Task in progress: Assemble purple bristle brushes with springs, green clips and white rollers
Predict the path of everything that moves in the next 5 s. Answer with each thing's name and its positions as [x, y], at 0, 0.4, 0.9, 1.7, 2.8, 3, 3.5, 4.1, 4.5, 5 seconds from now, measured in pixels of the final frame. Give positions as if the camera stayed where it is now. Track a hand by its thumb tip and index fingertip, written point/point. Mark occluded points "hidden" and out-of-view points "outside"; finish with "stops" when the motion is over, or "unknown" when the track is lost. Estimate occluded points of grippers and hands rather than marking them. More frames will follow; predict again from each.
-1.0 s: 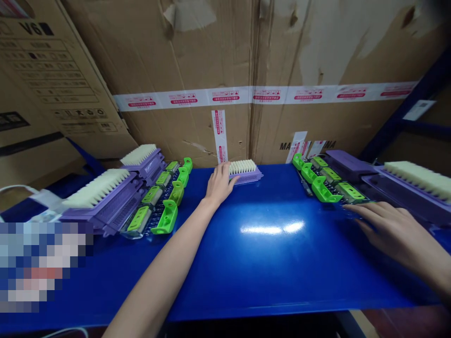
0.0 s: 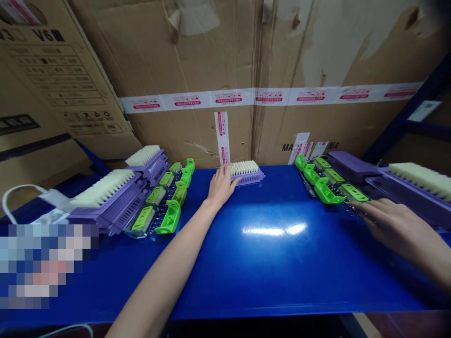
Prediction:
purple bristle brush: [245, 173] [245, 173] [245, 173] [245, 173] [245, 173] [244, 172] [242, 170] [232, 166] stops
green plastic clip: hidden hidden hidden [387, 214] [392, 209] [378, 197] [270, 196] [262, 188] stops
white roller in clear wrap: hidden hidden hidden [374, 223] [384, 215] [366, 202] [269, 202] [261, 194] stops
left hand: [240, 177]/[233, 164] [240, 176]/[233, 164] [240, 176]/[233, 164] [240, 177]/[233, 164] [240, 177]/[234, 166] [241, 179]/[238, 176] [237, 177]/[236, 174] [232, 176]/[228, 169] stops
right hand: [363, 214]/[349, 205] [367, 212]/[355, 204] [362, 212]/[352, 204] [380, 212]/[365, 200] [393, 215]/[385, 203] [373, 202]/[366, 188] [279, 197]/[266, 193] [285, 190]/[279, 183] [363, 219]/[366, 201] [371, 219]/[365, 201]

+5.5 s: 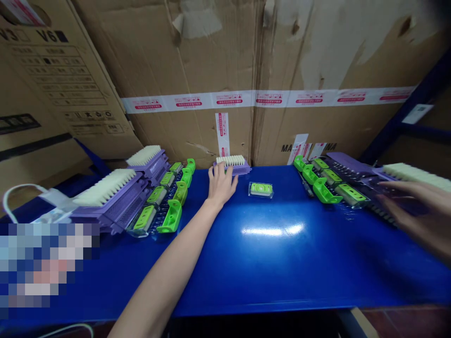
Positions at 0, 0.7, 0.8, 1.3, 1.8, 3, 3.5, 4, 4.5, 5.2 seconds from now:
green plastic clip: [261, 188] [256, 184] [256, 184] [245, 173] [238, 179] [239, 175] [243, 177] [244, 180] stops
white roller in clear wrap: [261, 193] [257, 189] [256, 188] [263, 188] [278, 175] hidden [276, 175] stops
metal coil spring: hidden [273, 172] [273, 171] [251, 171] [256, 173] [265, 161] [267, 166] [263, 177] stops
left hand: [236, 176]/[233, 168] [249, 184]/[250, 181] [248, 182]/[248, 181] [246, 173]/[240, 176] [235, 177]/[236, 177] [239, 176]/[235, 177] [246, 179]/[243, 166] [249, 182]/[244, 172] [251, 188]/[247, 173] [248, 185]/[248, 172]

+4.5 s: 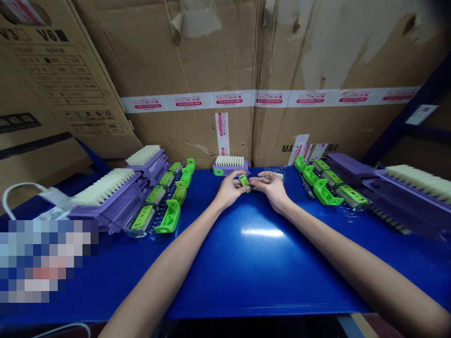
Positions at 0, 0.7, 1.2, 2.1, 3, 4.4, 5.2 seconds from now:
right hand: [251, 181]/[260, 176] [247, 183]/[255, 177] [247, 185]/[253, 177] [247, 187]/[249, 182] [247, 185]/[249, 183] [247, 186]/[244, 182] [246, 188]/[244, 183]

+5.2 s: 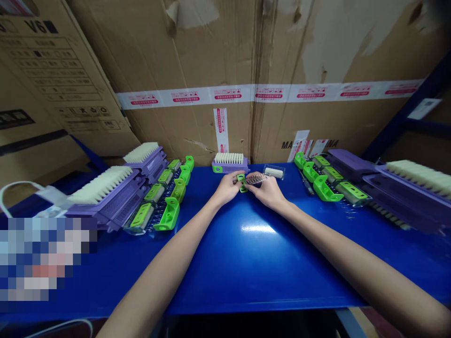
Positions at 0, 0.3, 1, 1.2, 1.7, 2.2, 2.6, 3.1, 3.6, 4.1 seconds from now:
metal coil spring: [256, 178] [256, 180] [257, 180] [258, 182] [252, 180] [250, 179] [254, 188] [254, 187] [258, 189] [256, 192]

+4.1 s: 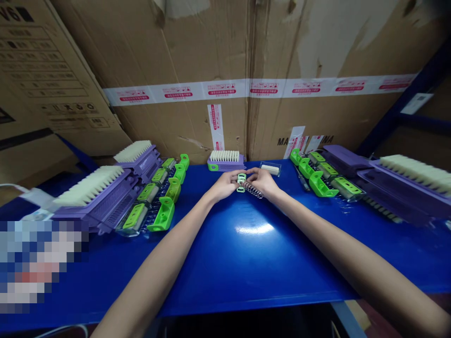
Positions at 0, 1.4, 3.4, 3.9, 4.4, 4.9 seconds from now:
purple bristle brush: [225, 161] [225, 161] [220, 164] [232, 165] [235, 162] [240, 163]
green plastic clip: [241, 182] [238, 177] [271, 170] [252, 176] [244, 168] [246, 172]
metal coil spring: [253, 190] [252, 176] [251, 169] [242, 171] hidden hidden
left hand: [243, 186]/[250, 171] [245, 188]/[243, 168] [236, 177]/[229, 160] [242, 177]/[236, 159] [235, 171]/[230, 153] [235, 177]/[237, 156]
right hand: [244, 185]/[244, 175] [242, 181]/[239, 176] [268, 166]/[269, 159] [251, 170]/[253, 164] [250, 176]/[246, 160] [251, 175]/[245, 166]

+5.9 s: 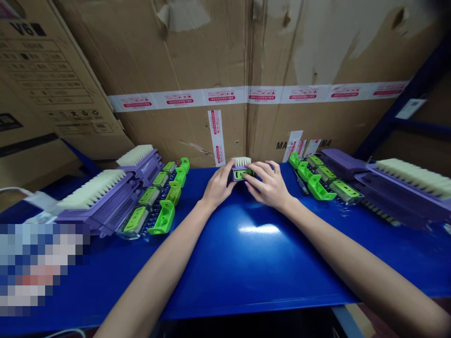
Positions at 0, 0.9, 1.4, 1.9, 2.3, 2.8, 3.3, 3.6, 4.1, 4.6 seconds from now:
purple bristle brush: [241, 168] [227, 174] stops
white roller in clear wrap: hidden [263, 175] [275, 176] [264, 175] [255, 174] stops
left hand: [236, 180]/[235, 159] [240, 186]/[236, 165] [239, 184]/[233, 165] [238, 184]/[227, 163] [237, 184]/[227, 168] [233, 184]/[233, 165] [235, 184]/[235, 169] stops
right hand: [249, 183]/[243, 177] [261, 176]/[263, 163] [271, 163]/[270, 167] [268, 167]/[273, 160] [253, 175]/[253, 159] [252, 172]/[258, 161] [251, 172]/[258, 161] [250, 177]/[257, 159] [249, 176]/[259, 158] [249, 178]/[254, 157]

